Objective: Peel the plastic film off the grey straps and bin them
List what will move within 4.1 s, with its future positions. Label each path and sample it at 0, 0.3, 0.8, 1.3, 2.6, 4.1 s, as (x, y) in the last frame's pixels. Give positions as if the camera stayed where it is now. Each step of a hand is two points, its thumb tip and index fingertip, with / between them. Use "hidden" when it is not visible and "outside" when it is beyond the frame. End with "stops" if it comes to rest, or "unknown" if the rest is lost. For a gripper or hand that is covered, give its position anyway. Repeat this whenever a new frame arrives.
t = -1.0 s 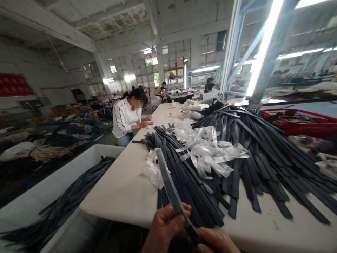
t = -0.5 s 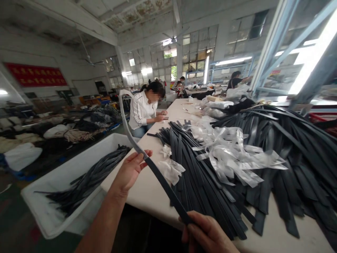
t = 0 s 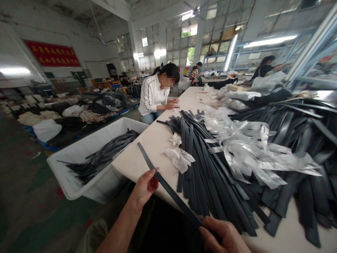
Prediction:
dark grey strap: (168, 189) (168, 200) (145, 188) (163, 239) (172, 225) outside
clear plastic sleeve: (146, 157) (151, 161) (113, 170) (138, 224) (157, 211) outside
left hand: (157, 170)/(157, 170) (162, 181)/(163, 180) (142, 185)/(141, 180) (150, 236)/(151, 228) (170, 224)/(172, 222) (176, 213)/(179, 218)
right hand: (197, 229)/(208, 243) (191, 219)/(201, 231) (182, 226)/(187, 237) outside (187, 250)/(179, 218) (212, 205)/(192, 199)

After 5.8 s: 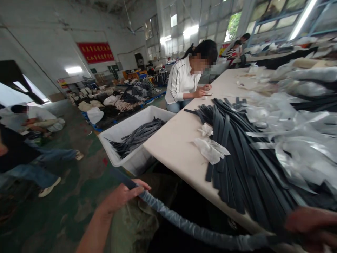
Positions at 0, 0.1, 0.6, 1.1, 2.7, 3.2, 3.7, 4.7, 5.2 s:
dark grey strap: (192, 230) (184, 230) (136, 129) hidden hidden hidden hidden hidden hidden
clear plastic sleeve: (192, 230) (178, 228) (136, 129) hidden hidden hidden hidden hidden hidden
dark grey strap: hidden hidden hidden hidden hidden hidden hidden (296, 228) outside
clear plastic sleeve: hidden hidden hidden hidden hidden (288, 152) (270, 136) (294, 202) (279, 182)
left hand: (143, 188)/(145, 185) (135, 173)/(135, 174) (124, 140)/(117, 141) (194, 157)/(193, 152) unknown

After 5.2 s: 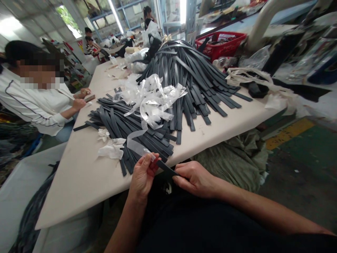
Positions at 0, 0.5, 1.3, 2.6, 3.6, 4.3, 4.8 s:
dark grey strap: (167, 169) (166, 162) (141, 169) (87, 233) (131, 205) (134, 205) (123, 201)
clear plastic sleeve: (135, 141) (150, 145) (129, 159) outside (116, 205) (120, 201) (107, 205)
left hand: (151, 155)/(152, 156) (164, 161)/(165, 160) (153, 180)/(157, 176) outside (123, 204)/(124, 203) (126, 203)/(125, 201) (113, 201)/(111, 203)
right hand: (174, 177)/(184, 187) (171, 171)/(178, 182) (160, 184)/(163, 194) (135, 205)/(141, 211) (146, 216)/(131, 203) (136, 222)/(130, 219) (131, 201)/(127, 208)

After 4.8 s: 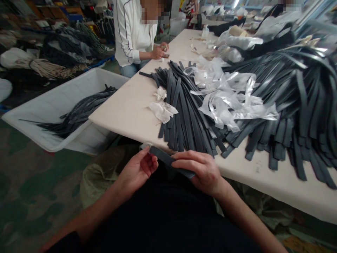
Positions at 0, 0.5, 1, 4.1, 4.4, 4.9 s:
dark grey strap: (164, 157) (172, 166) (165, 162) (84, 93) (66, 103) hidden
clear plastic sleeve: (145, 148) (151, 150) (157, 155) (84, 93) (66, 103) hidden
left hand: (148, 149)/(150, 150) (158, 153)/(158, 156) (158, 157)/(165, 154) outside/(21, 108) (44, 115)/(45, 118) (157, 126)/(159, 122)
right hand: (182, 167)/(173, 167) (193, 174)/(182, 172) (178, 166)/(170, 169) (138, 42)/(140, 37) (166, 83)/(156, 59) (227, 170)/(220, 163)

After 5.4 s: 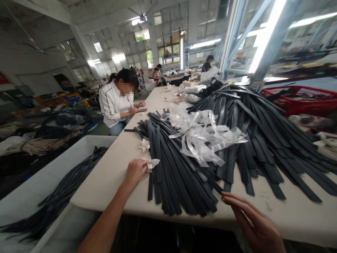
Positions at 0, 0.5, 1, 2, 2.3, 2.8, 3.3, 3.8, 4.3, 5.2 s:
large crumpled white tissue: (151, 164) (120, 150) (122, 158) stops
small crumpled white tissue: (144, 145) (144, 145) (144, 145) (144, 145) (144, 145) (144, 145) (144, 145) (142, 145) (127, 157) (130, 160)
left hand: (145, 166)/(148, 165) (117, 149)/(117, 148) (115, 155)/(114, 150) (110, 164)/(106, 160) (124, 184)/(117, 173) (126, 180)/(121, 168) (138, 160)/(138, 154) (136, 148)/(136, 149) (118, 163)/(117, 165) unknown
right hand: (233, 210)/(223, 201) (235, 207)/(225, 196) (233, 207)/(223, 197) (230, 208)/(222, 196) (229, 205)/(222, 197) (229, 205)/(222, 198) (230, 205)/(223, 198) (230, 204)/(222, 198) (227, 204)/(220, 197) (230, 204)/(222, 198)

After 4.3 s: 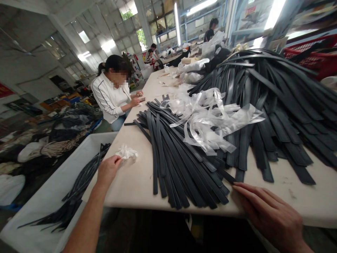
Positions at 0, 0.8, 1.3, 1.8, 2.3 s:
clear plastic sleeve: hidden hidden (191, 129) (171, 148) (167, 173)
right hand: (242, 195)/(233, 187) (246, 195)/(235, 189) (249, 198)/(237, 192) (226, 186)/(211, 181) (163, 153)/(163, 162)

